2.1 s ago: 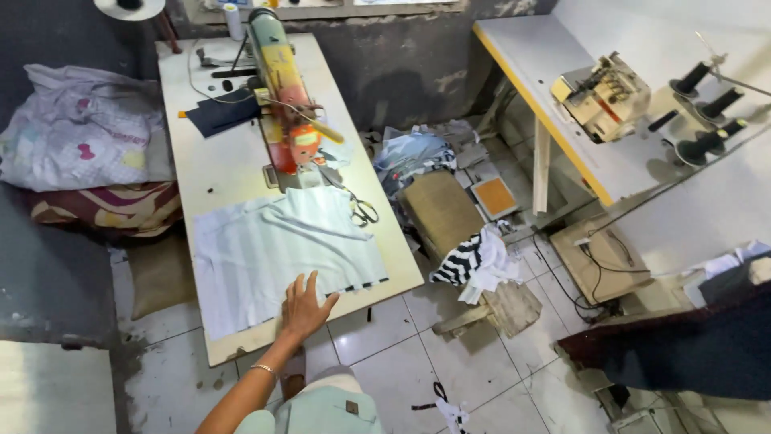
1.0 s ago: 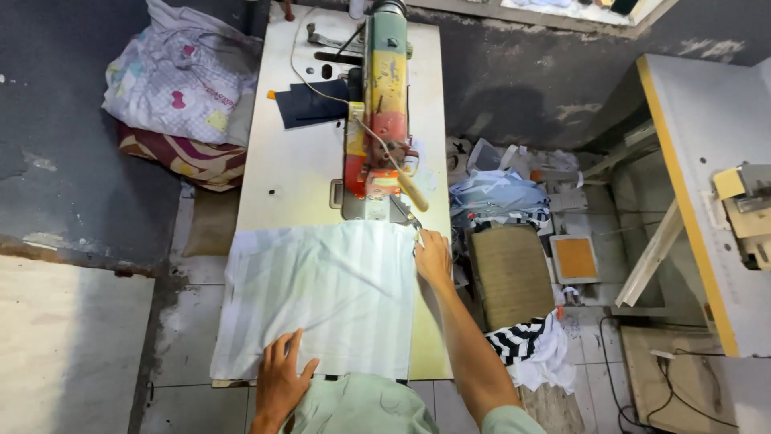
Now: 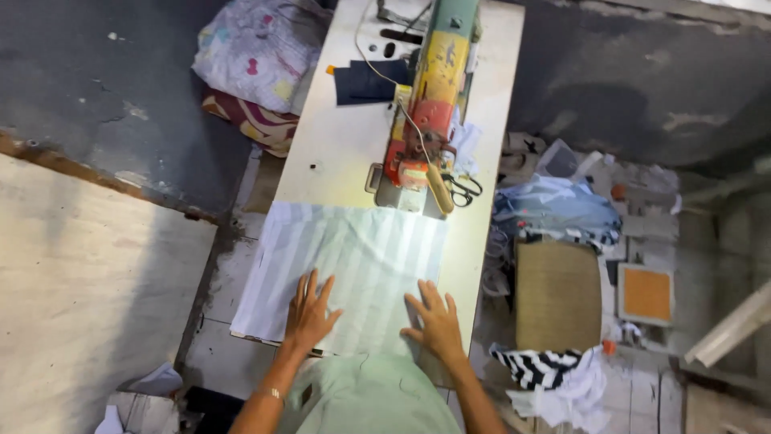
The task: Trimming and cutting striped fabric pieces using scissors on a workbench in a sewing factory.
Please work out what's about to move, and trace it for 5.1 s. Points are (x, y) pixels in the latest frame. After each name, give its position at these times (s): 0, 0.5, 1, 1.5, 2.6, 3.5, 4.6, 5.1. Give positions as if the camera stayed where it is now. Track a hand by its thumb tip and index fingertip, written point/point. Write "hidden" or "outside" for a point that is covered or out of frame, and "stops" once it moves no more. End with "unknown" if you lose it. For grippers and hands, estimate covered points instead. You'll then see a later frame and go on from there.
black and white striped fabric: (343, 275) (373, 276) (368, 273) (359, 275) (361, 275) (364, 274) (363, 271) (362, 279)
left hand: (338, 311)/(331, 277) (335, 210)/(324, 178) (305, 260)/(301, 234) (297, 280)/(295, 239) (269, 326)/(251, 309) (270, 327)/(253, 320) (265, 328)/(259, 321) (266, 311)/(261, 314)
right hand: (405, 328)/(409, 292) (428, 356)/(440, 327) (415, 381)/(434, 357) (420, 387)/(437, 362) (440, 364)/(454, 362) (450, 363)/(461, 355) (446, 358)/(454, 353) (461, 342)/(463, 351)

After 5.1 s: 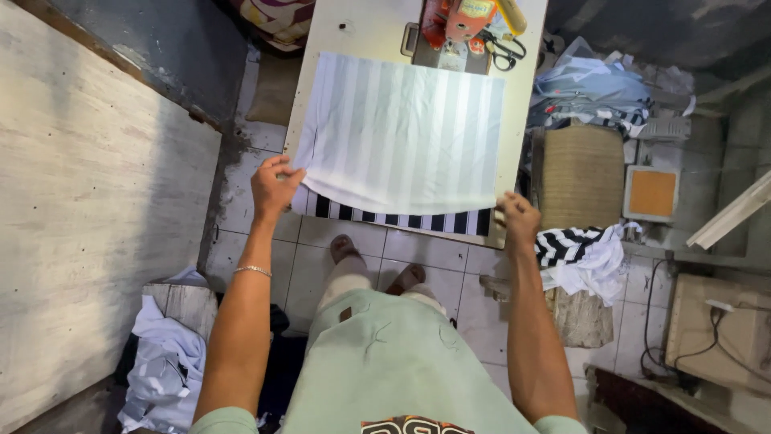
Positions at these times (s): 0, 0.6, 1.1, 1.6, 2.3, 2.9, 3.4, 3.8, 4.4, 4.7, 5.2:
black and white striped fabric: (401, 140) (399, 144) (398, 145) (396, 143) (395, 146) (395, 136) (388, 129) (392, 114) (393, 126) (400, 134) (401, 133)
left hand: (303, 173)/(298, 177) (316, 132)/(302, 114) (312, 135)/(294, 117) (312, 122)/(301, 108) (310, 123)/(296, 129) (323, 106)/(298, 62) (356, 126)/(343, 91) (362, 111)/(354, 72) (317, 131)/(309, 112) (340, 96)/(336, 82) (337, 98)/(333, 95)
right hand: (500, 202)/(501, 210) (491, 171)/(498, 165) (491, 164)/(502, 163) (490, 162)/(501, 162) (491, 162)/(502, 163) (484, 152)/(493, 146) (526, 162)/(524, 164) (476, 207)/(487, 197) (467, 201)/(477, 196) (485, 160)/(498, 157) (484, 161)/(494, 152)

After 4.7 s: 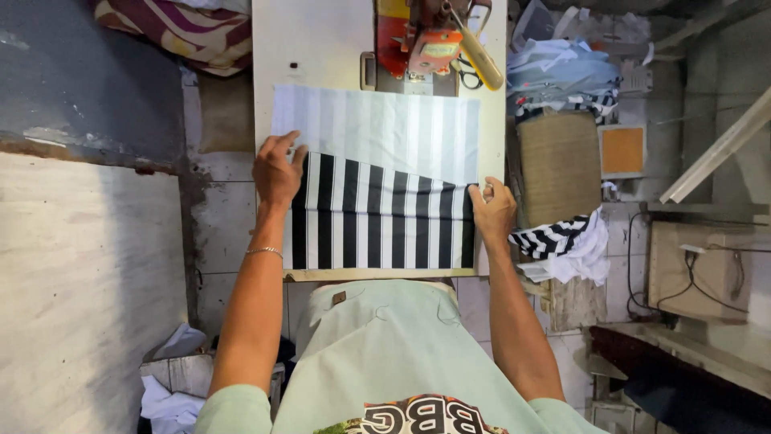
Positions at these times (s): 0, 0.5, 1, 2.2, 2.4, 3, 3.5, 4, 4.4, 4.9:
black and white striped fabric: (378, 178) (380, 178) (373, 178) (376, 179) (377, 178) (376, 182) (375, 174) (369, 169) stops
left hand: (306, 152)/(300, 139) (303, 155)/(299, 152) (297, 154)/(294, 157) (280, 152)/(272, 133) (268, 142)/(268, 126) (264, 145)/(246, 114) (285, 131)/(276, 108) (280, 164)/(265, 141) (279, 227)/(239, 205) (261, 192)/(244, 175)
right hand: (470, 189)/(483, 182) (469, 188)/(478, 178) (471, 182)/(479, 172) (464, 183)/(476, 167) (464, 185)/(476, 169) (465, 185)/(476, 169) (448, 159)/(460, 141) (454, 204)/(475, 181) (450, 247)/(486, 226) (472, 236)/(494, 225)

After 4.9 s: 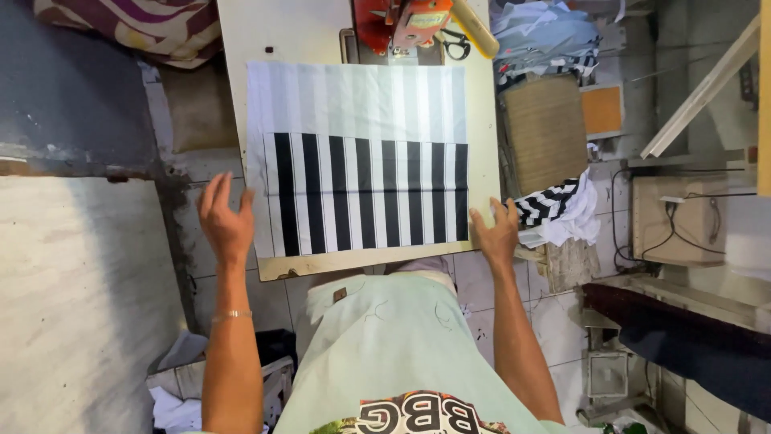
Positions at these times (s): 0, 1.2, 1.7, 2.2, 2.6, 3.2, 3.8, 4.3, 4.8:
black and white striped fabric: (360, 157) (360, 160) (360, 166) (363, 167) (361, 171) (360, 165) (364, 167) (368, 148) (366, 122)
left hand: (251, 191)/(231, 175) (261, 135)/(257, 136) (262, 219)/(261, 221) (271, 259)/(259, 252) (270, 260)/(254, 251) (270, 265)/(255, 256) (256, 145)/(254, 132) (303, 199)/(299, 188) (261, 194)/(253, 178)
right hand: (469, 213)/(489, 200) (457, 151)/(460, 150) (476, 207)/(474, 210) (455, 243)/(461, 237) (456, 241)/(462, 233) (458, 248)/(470, 238) (495, 157)/(496, 147) (446, 194)/(446, 191) (489, 195)/(492, 187)

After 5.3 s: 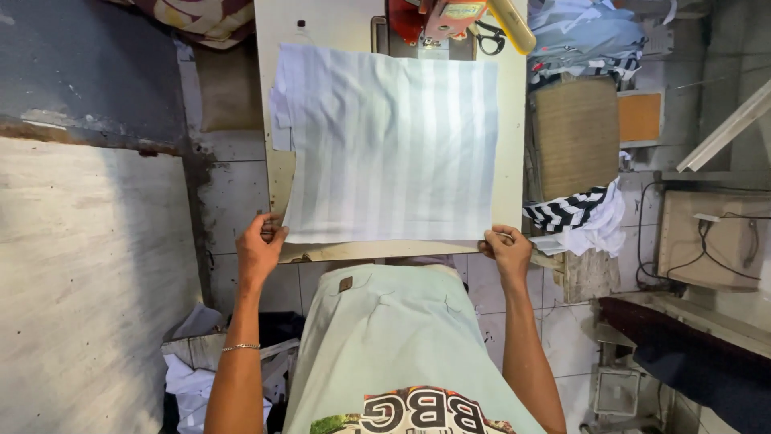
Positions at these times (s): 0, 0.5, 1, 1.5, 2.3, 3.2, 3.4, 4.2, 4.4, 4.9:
black and white striped fabric: (389, 147) (384, 150) (387, 159) (387, 159) (385, 150) (388, 160) stops
black-handled scissors: (487, 36) (487, 36) (496, 35) (482, 37) (588, 194) (532, 231) (537, 231) (536, 229) (534, 228) (529, 231)
left hand: (287, 228)/(278, 216) (326, 238)/(313, 224) (468, 245)/(445, 231) (514, 239)/(485, 235) (483, 234)/(460, 246) (492, 238)/(478, 244) (493, 239)/(481, 245) (496, 238)/(483, 249) stops
right hand: (486, 234)/(494, 228) (516, 155)/(524, 151) (497, 44)/(488, 26) (490, 41)/(480, 21) (574, 194)/(564, 184) (542, 240)/(532, 221) (551, 239)/(539, 218) (551, 244)/(541, 216) (547, 242)/(538, 216) (542, 244)/(538, 221)

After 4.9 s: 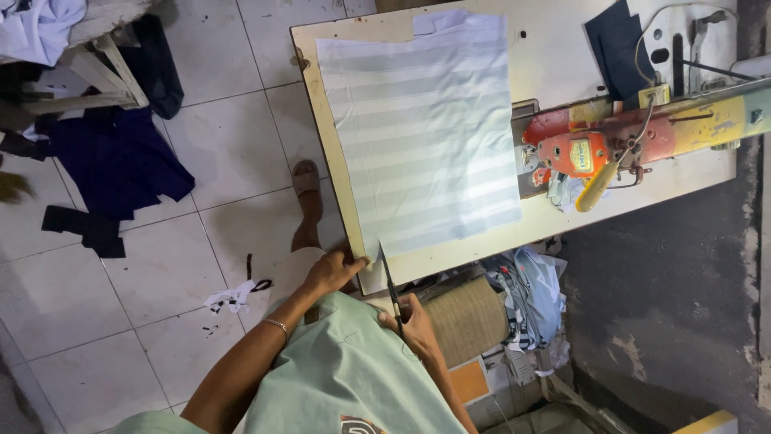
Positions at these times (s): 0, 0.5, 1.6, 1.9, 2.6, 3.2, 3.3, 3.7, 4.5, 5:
black and white striped fabric: (422, 133) (424, 133) (426, 142) (425, 140) (426, 140) (425, 139) (425, 136) (431, 142) (433, 149) (433, 149)
black-handled scissors: (393, 292) (389, 267) (379, 211) (375, 197) (367, 157) (360, 130) (360, 125) (355, 99) (499, 250) (541, 209)
left hand: (374, 260)/(353, 266) (368, 260)/(347, 268) (377, 260)/(351, 255) (378, 259)/(345, 252) (377, 262)/(348, 255) (374, 262)/(343, 255) (374, 261)/(344, 254) (374, 260)/(350, 258) (249, 277)/(235, 277) (349, 145)/(351, 129)
right hand: (377, 314)/(393, 305) (381, 281)/(384, 282) (377, 222)/(376, 235) (372, 207)/(375, 220) (369, 159)/(365, 180) (357, 133)/(365, 153) (355, 131)/(364, 149) (356, 96)/(359, 128) (477, 250)/(487, 253) (523, 220)/(543, 214)

